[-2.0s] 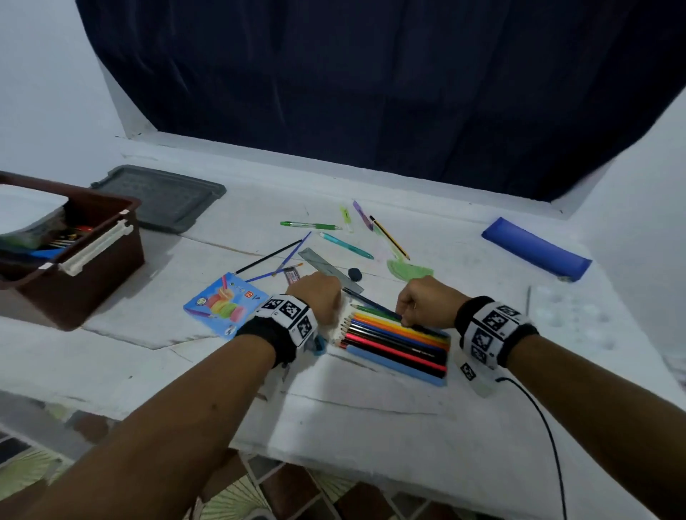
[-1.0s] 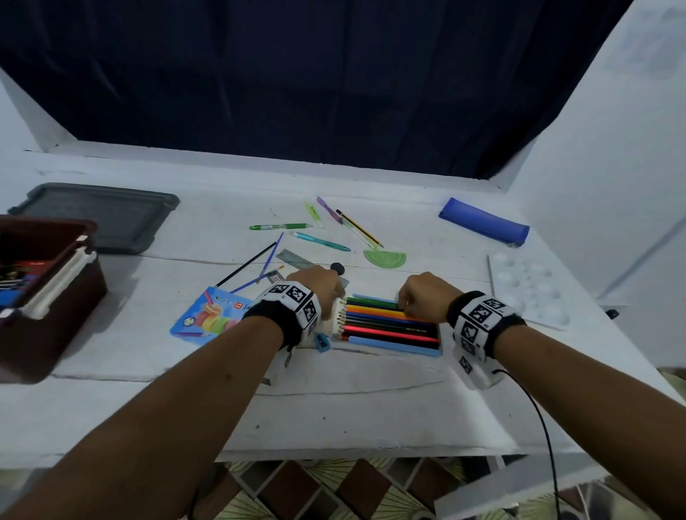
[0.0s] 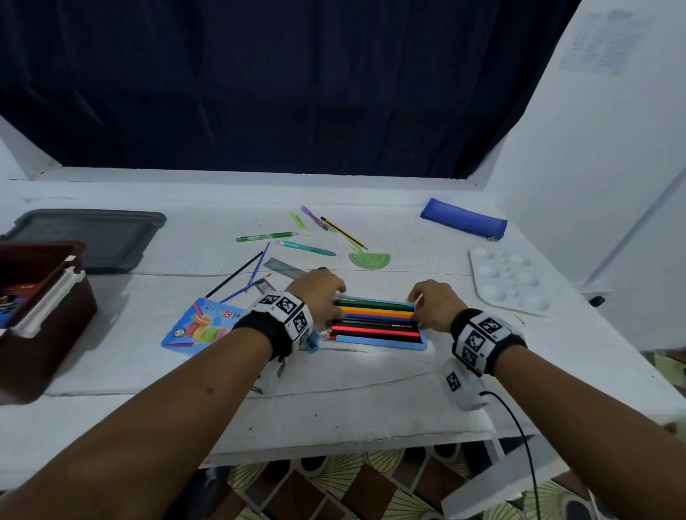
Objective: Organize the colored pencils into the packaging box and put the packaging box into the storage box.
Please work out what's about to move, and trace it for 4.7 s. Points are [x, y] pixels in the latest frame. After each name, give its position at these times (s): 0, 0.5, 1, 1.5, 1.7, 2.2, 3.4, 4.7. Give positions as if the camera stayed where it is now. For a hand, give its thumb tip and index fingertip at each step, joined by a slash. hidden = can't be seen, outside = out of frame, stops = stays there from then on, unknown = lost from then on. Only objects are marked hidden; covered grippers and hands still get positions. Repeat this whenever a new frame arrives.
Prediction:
blue tray of colored pencils: [375, 323] [383, 324] [371, 322] [373, 323] [371, 322] [366, 323] [333, 376] [326, 378]
blue colored pencil packaging box: [212, 329] [212, 329] [212, 329] [212, 329] [212, 329] [243, 338] [239, 394] [247, 391]
left hand: [345, 316]/[343, 290] [366, 343]/[361, 316] [309, 297]/[312, 296] [335, 325]/[334, 303] [322, 310]/[325, 296] [230, 393]/[261, 312] [255, 434]/[254, 366] [265, 428]/[260, 368]
right hand: [415, 317]/[412, 303] [413, 345]/[411, 316] [409, 348]/[434, 321] [409, 348]/[432, 327] [408, 347]/[424, 325] [389, 353]/[384, 323] [305, 403]/[286, 360] [292, 413]/[285, 368]

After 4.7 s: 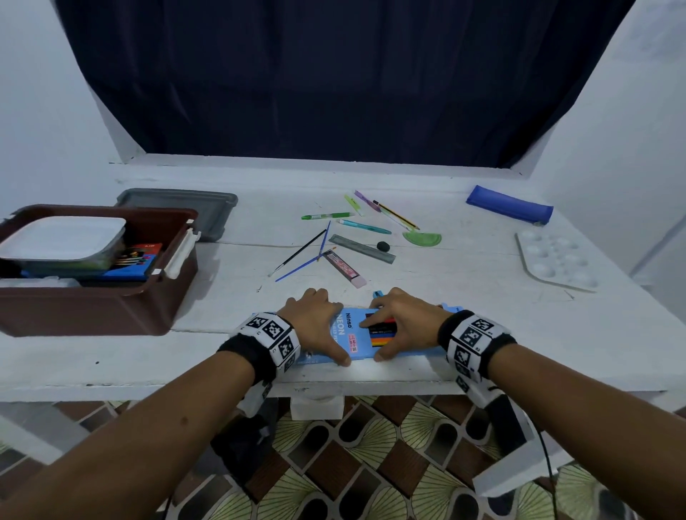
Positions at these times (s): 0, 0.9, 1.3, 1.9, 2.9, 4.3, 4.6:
blue tray of colored pencils: [397, 331] [413, 326] [421, 329] [432, 328] hidden hidden hidden
blue colored pencil packaging box: [332, 337] [344, 335] [367, 334] [381, 335] [376, 336] [371, 345] [392, 356]
left hand: [352, 364]/[339, 321] [383, 359]/[365, 321] [405, 362]/[384, 324] [397, 370]/[388, 321] [397, 374]/[391, 328] [359, 388]/[336, 343] [384, 400]/[356, 377]
right hand: [373, 355]/[361, 321] [444, 330]/[449, 324] [428, 339]/[442, 329] [416, 344]/[438, 328] [418, 343]/[425, 340] [407, 362]/[418, 383] [402, 383]/[409, 398]

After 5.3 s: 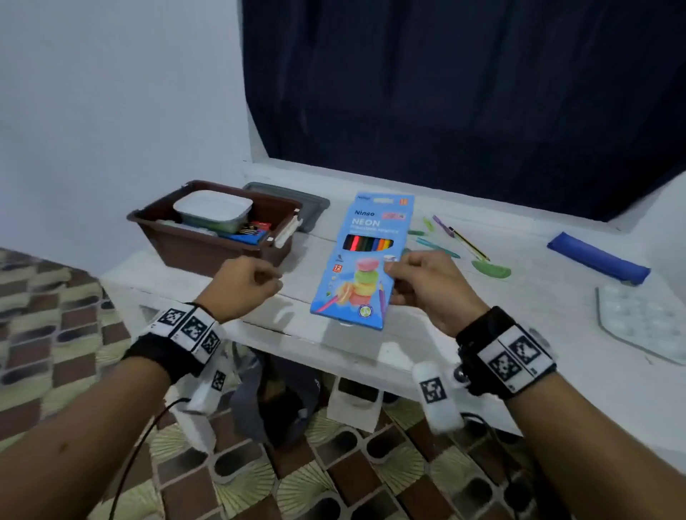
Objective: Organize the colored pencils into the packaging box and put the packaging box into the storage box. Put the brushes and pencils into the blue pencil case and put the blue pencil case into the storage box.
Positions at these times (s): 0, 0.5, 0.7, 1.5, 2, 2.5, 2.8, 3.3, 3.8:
blue colored pencil packaging box: [364, 258] [209, 163] [208, 197] [199, 228] [244, 231] stops
clear plastic marker container: [212, 221] [212, 221] [212, 221] [212, 221] [228, 224] [248, 190] [331, 197] [451, 321] [450, 328]
white container lid: [212, 205] [212, 205] [212, 205] [212, 205] [219, 208] [239, 165] [322, 169] [454, 300] [456, 312]
left hand: [277, 284]/[278, 279] [159, 232]/[162, 223] [154, 239]/[169, 224] [163, 233]/[158, 224] [176, 219]/[176, 221] [196, 183]/[199, 177] [293, 184]/[299, 162] [420, 322]/[436, 282] [422, 331]/[437, 284]
right hand: [382, 259]/[379, 269] [220, 160]/[231, 165] [216, 185]/[226, 185] [212, 223]/[210, 220] [238, 207]/[243, 205] [269, 179]/[271, 175] [360, 197]/[358, 186] [494, 314]/[486, 301] [485, 316]/[499, 309]

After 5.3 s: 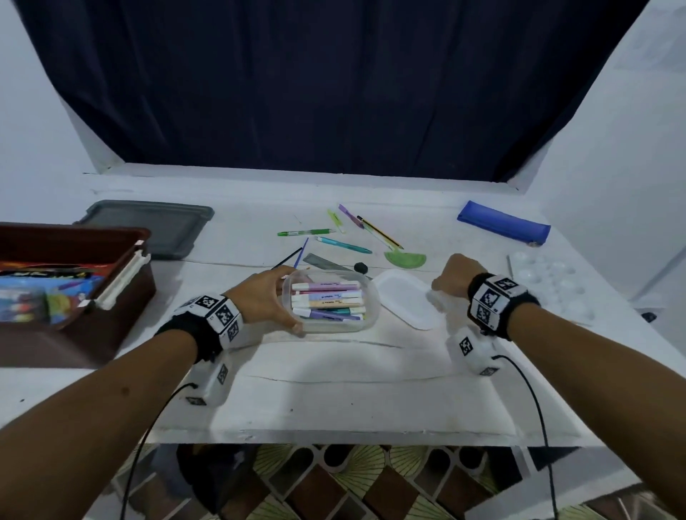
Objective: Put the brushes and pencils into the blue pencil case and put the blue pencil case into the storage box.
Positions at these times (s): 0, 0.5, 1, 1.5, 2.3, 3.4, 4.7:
clear plastic marker container: [330, 302] [326, 275] [326, 276] [328, 278] [336, 338] stops
lime green highlighter: [336, 219] [336, 219] [332, 223] [353, 251] [349, 312] [339, 346] [330, 348]
left hand: [305, 333]/[307, 278] [298, 303]/[307, 259] [298, 301]/[309, 258] [307, 306]/[308, 262] [297, 338]/[314, 310] [304, 330]/[295, 337] [309, 332]/[299, 335]
right hand: [431, 284]/[444, 278] [351, 223]/[353, 228] [347, 227]/[351, 230] [375, 268]/[377, 273] [385, 326]/[387, 331] [372, 345]/[369, 339] [356, 344]/[356, 347]

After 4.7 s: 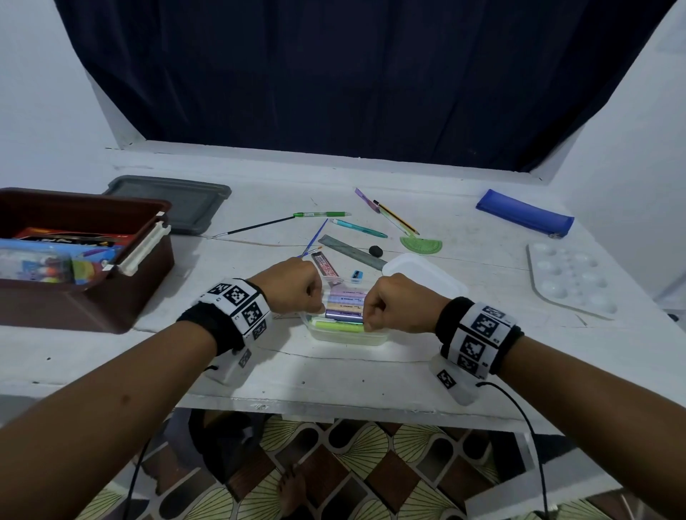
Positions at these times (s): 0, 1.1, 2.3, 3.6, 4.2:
white container lid: [423, 274] [418, 282] [352, 302] stops
left hand: [323, 309]/[313, 312] [338, 285]/[335, 284] [312, 296]/[306, 301] [321, 277]/[315, 277] [318, 325]/[325, 277]
right hand: [369, 322]/[370, 326] [450, 282]/[453, 277] [389, 289]/[396, 288] [388, 281]/[391, 283] [385, 325]/[394, 293]

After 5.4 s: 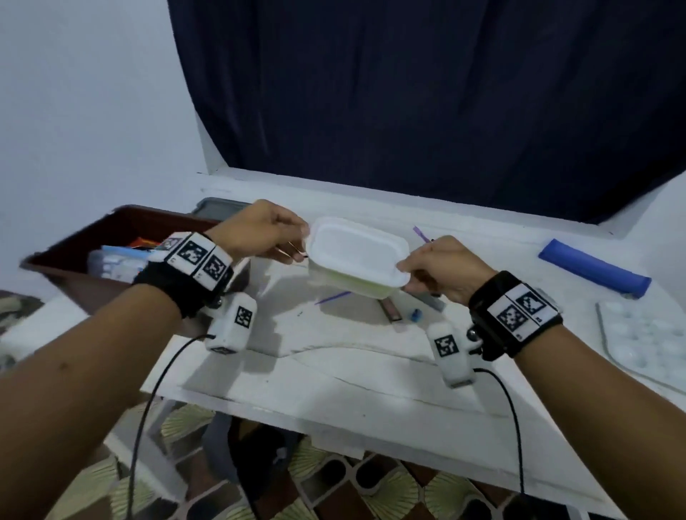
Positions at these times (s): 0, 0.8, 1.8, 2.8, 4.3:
clear plastic marker container: [354, 273] [165, 240] [163, 252] [157, 249] [157, 249]
white container lid: [357, 250] [167, 220] [165, 237] [159, 238] [159, 238]
left hand: [303, 230]/[304, 235] [74, 239]/[87, 230] [75, 270]/[95, 260] [83, 266]/[98, 255] [154, 218]/[154, 220]
right hand: [398, 266]/[404, 266] [183, 226]/[187, 223] [177, 232]/[193, 237] [137, 270]/[179, 256] [176, 239]/[190, 242]

